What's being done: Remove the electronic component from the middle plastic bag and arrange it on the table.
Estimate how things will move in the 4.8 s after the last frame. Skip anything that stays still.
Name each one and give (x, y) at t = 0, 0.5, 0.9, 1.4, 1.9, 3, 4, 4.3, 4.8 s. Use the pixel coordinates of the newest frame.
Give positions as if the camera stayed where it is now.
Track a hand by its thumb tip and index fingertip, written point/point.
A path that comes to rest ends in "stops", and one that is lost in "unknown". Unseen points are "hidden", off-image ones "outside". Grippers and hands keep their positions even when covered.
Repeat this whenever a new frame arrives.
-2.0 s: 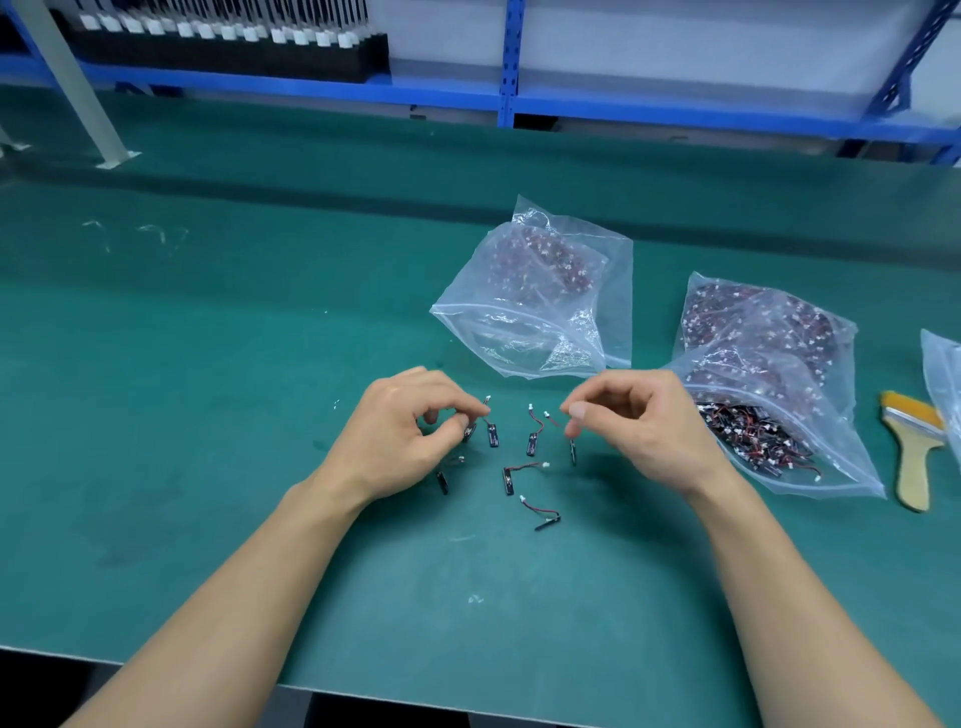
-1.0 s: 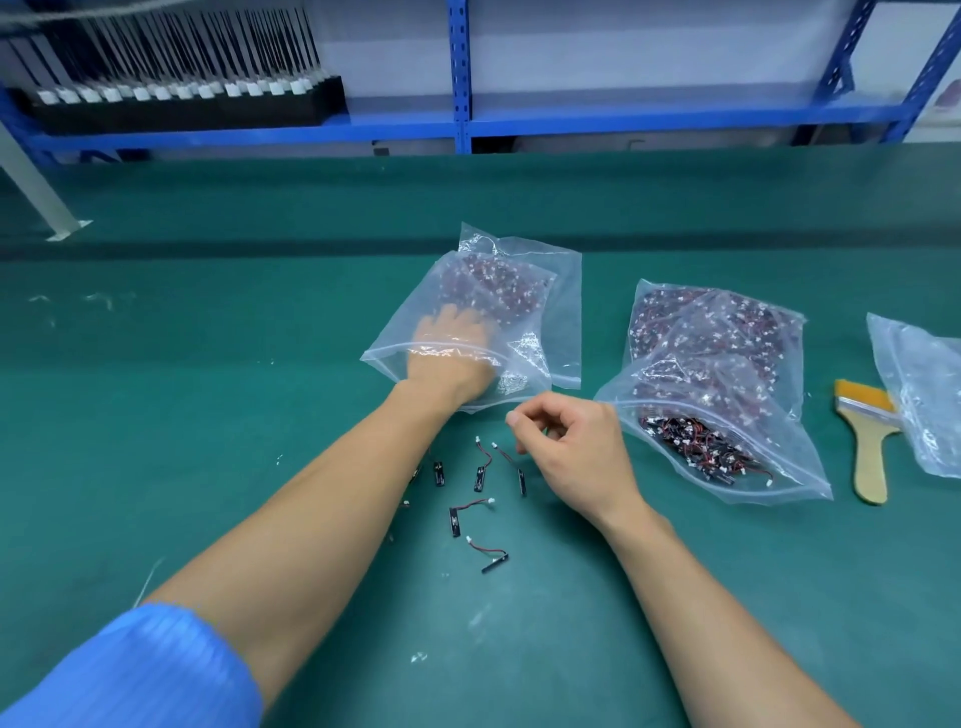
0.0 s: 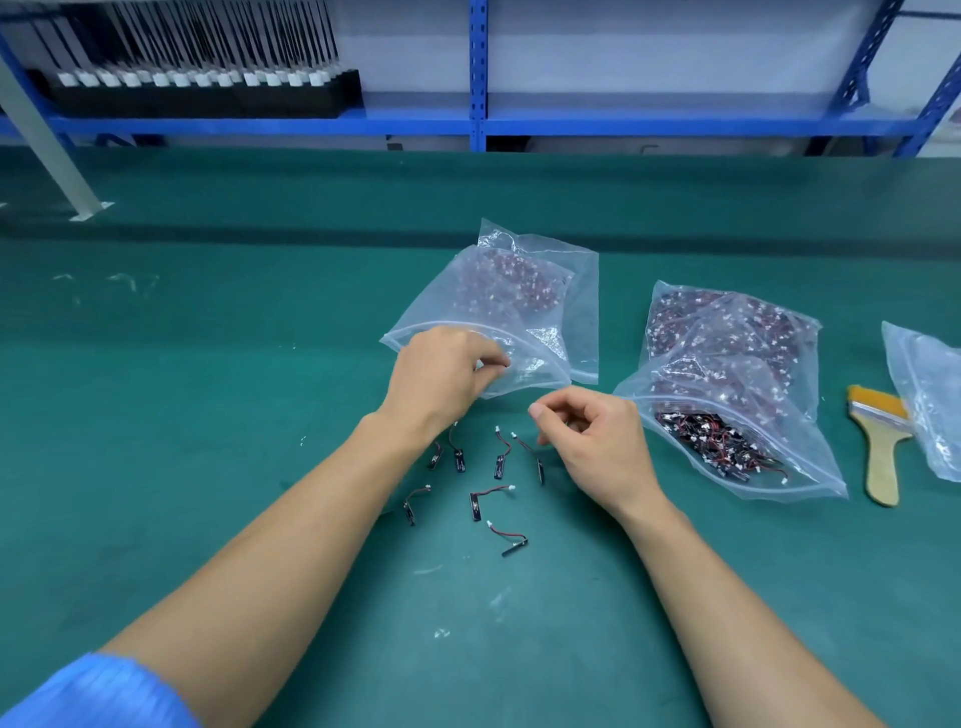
small black wired component: hidden (509, 460) (561, 522) hidden hidden (553, 519) stops
small black wired component: (476, 506) (476, 506) (476, 506) (472, 507) (450, 509) stops
left hand: (501, 364)/(505, 361) (521, 454)/(510, 442) (400, 394)/(395, 403) (384, 389)/(378, 402) stops
right hand: (533, 406)/(534, 422) (513, 431)/(514, 432) (536, 491)/(540, 493) (471, 510)/(470, 507) (490, 492)/(505, 498) (553, 409)/(543, 419) stops

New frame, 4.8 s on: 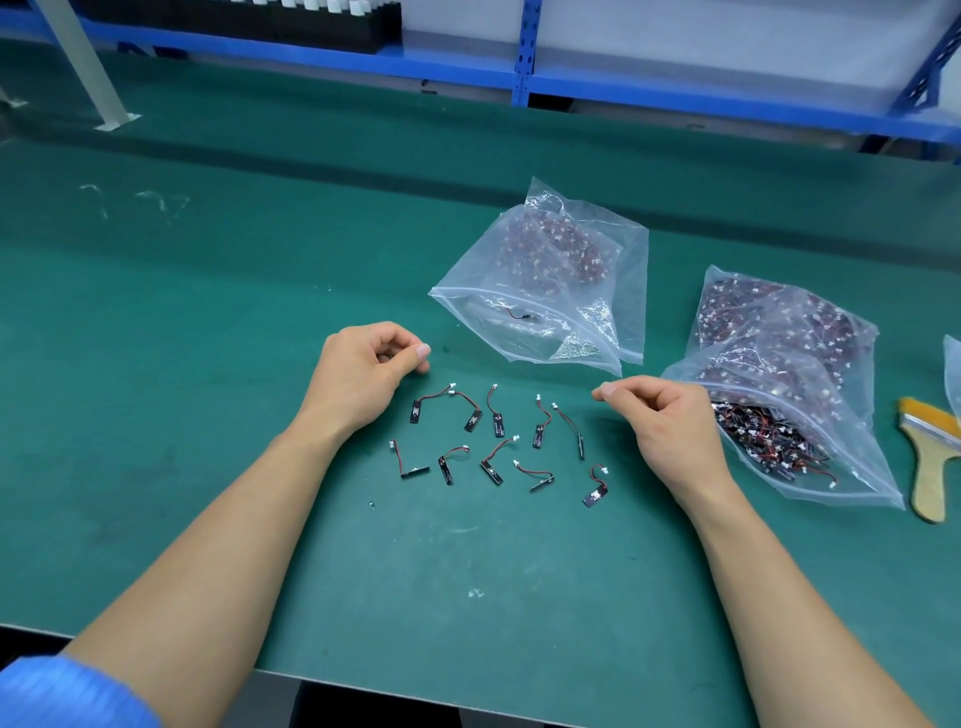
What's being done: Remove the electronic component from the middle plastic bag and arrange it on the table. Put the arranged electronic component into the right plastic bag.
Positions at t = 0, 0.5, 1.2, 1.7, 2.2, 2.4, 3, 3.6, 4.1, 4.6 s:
small black wired component: (596, 492) (596, 492) (596, 492) (596, 492) (596, 492) (596, 492) (596, 492) (610, 463) (604, 451) hidden
bunch of black wired components: hidden hidden hidden hidden hidden hidden hidden (565, 451) (506, 435) (593, 446)
left hand: (423, 348)/(422, 361) (423, 347)/(422, 360) (425, 349)/(424, 362) (426, 348)/(424, 363) (425, 350)/(423, 364) (426, 351)/(422, 366) (462, 401)/(456, 367) (619, 474)/(605, 422) (530, 430)/(522, 370) (626, 465)/(611, 430)

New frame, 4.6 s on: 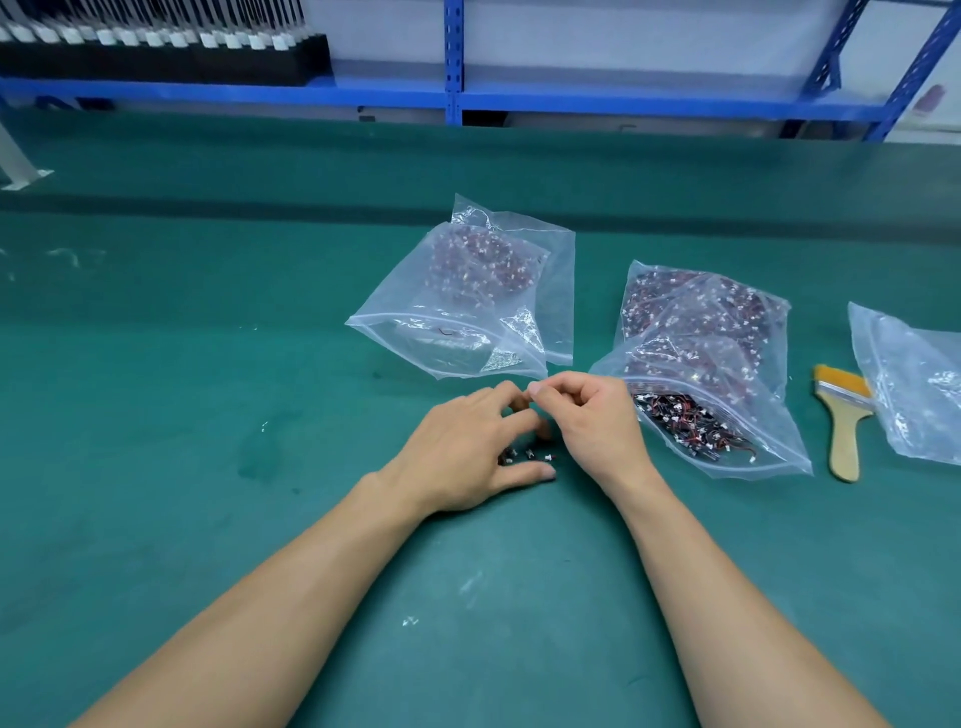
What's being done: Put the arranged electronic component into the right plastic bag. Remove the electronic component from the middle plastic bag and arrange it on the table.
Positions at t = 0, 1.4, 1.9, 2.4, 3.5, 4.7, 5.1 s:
bunch of black wired components: (524, 453) (713, 430) hidden hidden hidden hidden hidden
left hand: (555, 469)/(542, 434) (684, 433)/(693, 434) (674, 368)/(713, 357) (469, 384)/(484, 385) (697, 398)/(672, 367) (476, 345)/(481, 332) (469, 330)/(474, 329)

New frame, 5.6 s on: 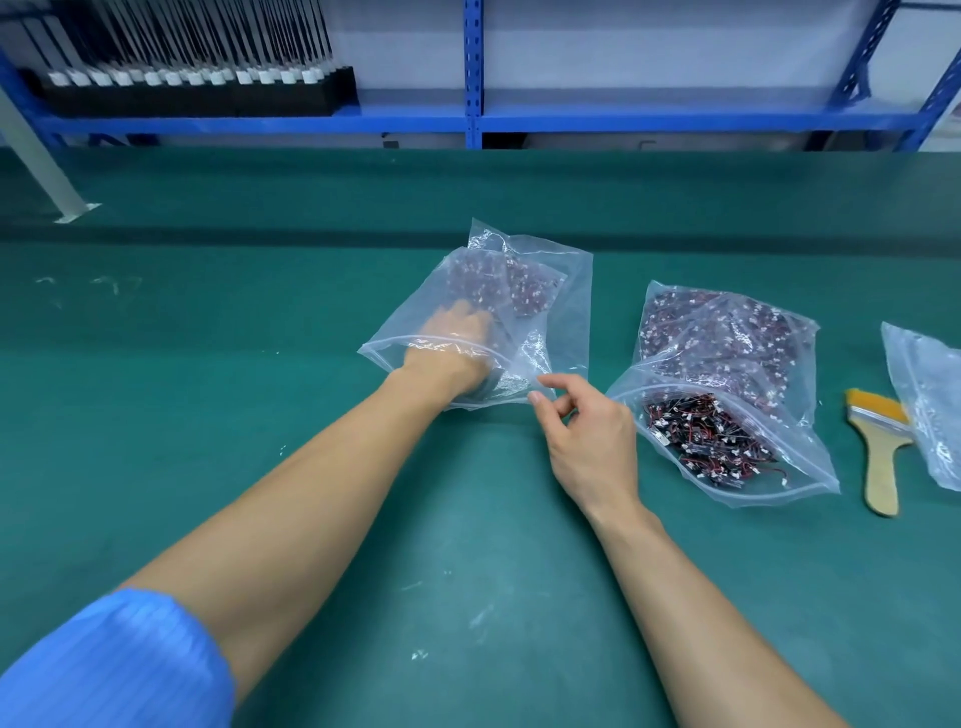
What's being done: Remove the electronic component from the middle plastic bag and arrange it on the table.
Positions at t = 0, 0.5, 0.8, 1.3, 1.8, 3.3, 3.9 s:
tangled handful of wired components: hidden hidden hidden hidden (489, 382) (468, 489) (468, 496)
left hand: (485, 353)/(488, 344) (501, 349)/(491, 356) (490, 355)/(491, 353) (469, 374)/(487, 372) (462, 388)/(474, 398) (400, 442)/(414, 449) (386, 464)/(406, 452)
right hand: (535, 390)/(535, 380) (534, 391)/(533, 382) (533, 392)/(532, 383) (534, 392)/(533, 386) (533, 390)/(534, 387) (494, 465)/(510, 482) (464, 473)/(464, 458)

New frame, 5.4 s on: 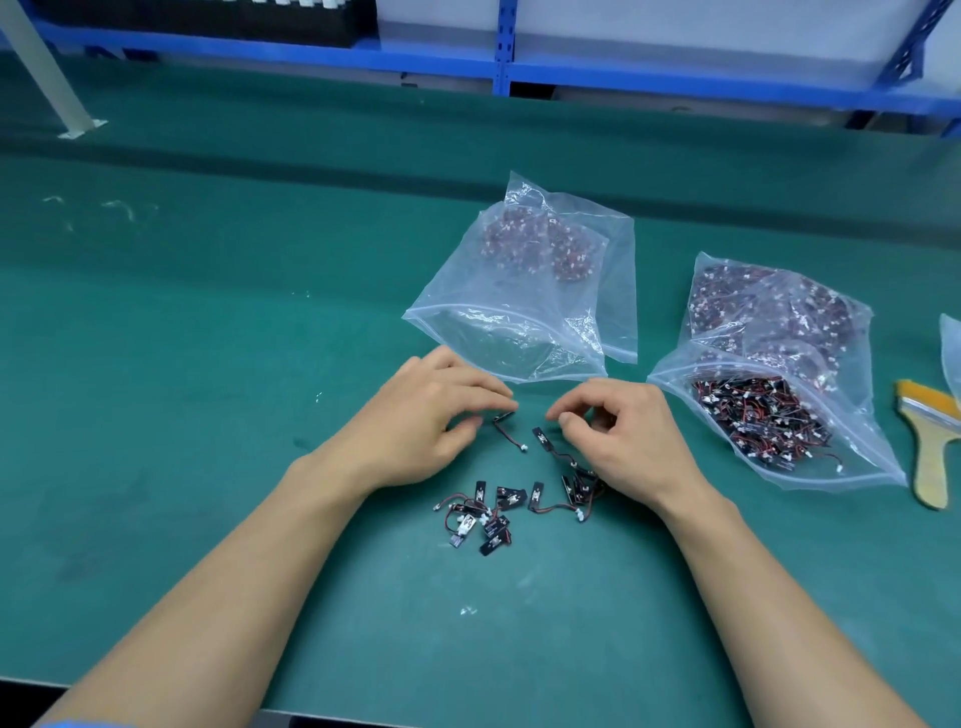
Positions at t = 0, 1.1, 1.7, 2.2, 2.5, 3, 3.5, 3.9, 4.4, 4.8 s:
small black wired component: (503, 420) (486, 430) stops
small black wired component: (545, 441) (524, 438) stops
small black wired component: hidden hidden (568, 474) (559, 436) stops
small black wired component: hidden hidden hidden (598, 484) (593, 484) (601, 497) (591, 492) (599, 438) (597, 448) (597, 448)
left hand: (480, 416)/(515, 407) (478, 428)/(494, 422) (493, 416)/(505, 411) (483, 409)/(495, 407) (479, 409)/(489, 407) (479, 409)/(489, 407) (478, 411)/(488, 409) (477, 406)/(486, 408) (472, 404)/(479, 405) (458, 499)/(457, 495)
right hand: (566, 419)/(552, 427) (576, 428)/(562, 423) (572, 461)/(571, 462) (593, 436)/(587, 434) (598, 490)/(602, 483) (622, 478)/(620, 484) (609, 464)/(613, 471) (627, 424)/(630, 433) (614, 396)/(607, 404) (486, 509)/(485, 492)

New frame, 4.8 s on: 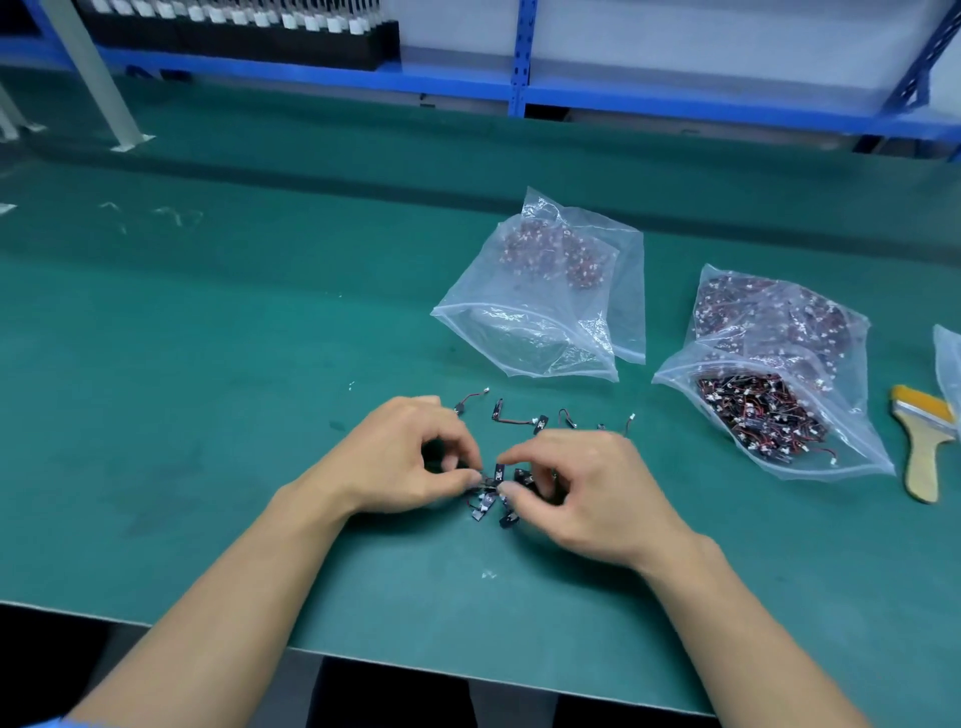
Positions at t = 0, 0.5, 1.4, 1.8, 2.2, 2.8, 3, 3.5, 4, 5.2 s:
tangled handful of wired components: (503, 497) (509, 505) (520, 510) (522, 506) (520, 511) (527, 510) (527, 509) (549, 509) (571, 502) (566, 484)
small black wired component: hidden (477, 484) (446, 458) hidden hidden hidden hidden hidden hidden hidden
small black wired component: hidden hidden hidden (497, 503) (493, 500) (469, 467) (471, 464) hidden hidden hidden
small black wired component: hidden hidden hidden hidden hidden (501, 512) (502, 511) (528, 518) (531, 512) (514, 494)
left hand: (478, 476)/(477, 473) (469, 487)/(466, 483) (446, 463)/(431, 462) (502, 509)/(471, 489) (483, 496)/(476, 492) (455, 448)/(473, 431) (488, 472)/(488, 466) (498, 504)/(479, 505) (523, 516)/(517, 519) (496, 493)/(486, 500)
right hand: (504, 483)/(503, 470) (503, 511)/(501, 492) (506, 513)/(514, 504) (506, 510)/(523, 506) (512, 513)/(521, 505) (522, 509)/(530, 507) (522, 509)/(530, 507) (551, 500)/(557, 505) (563, 511)/(560, 503) (587, 496)/(580, 496)

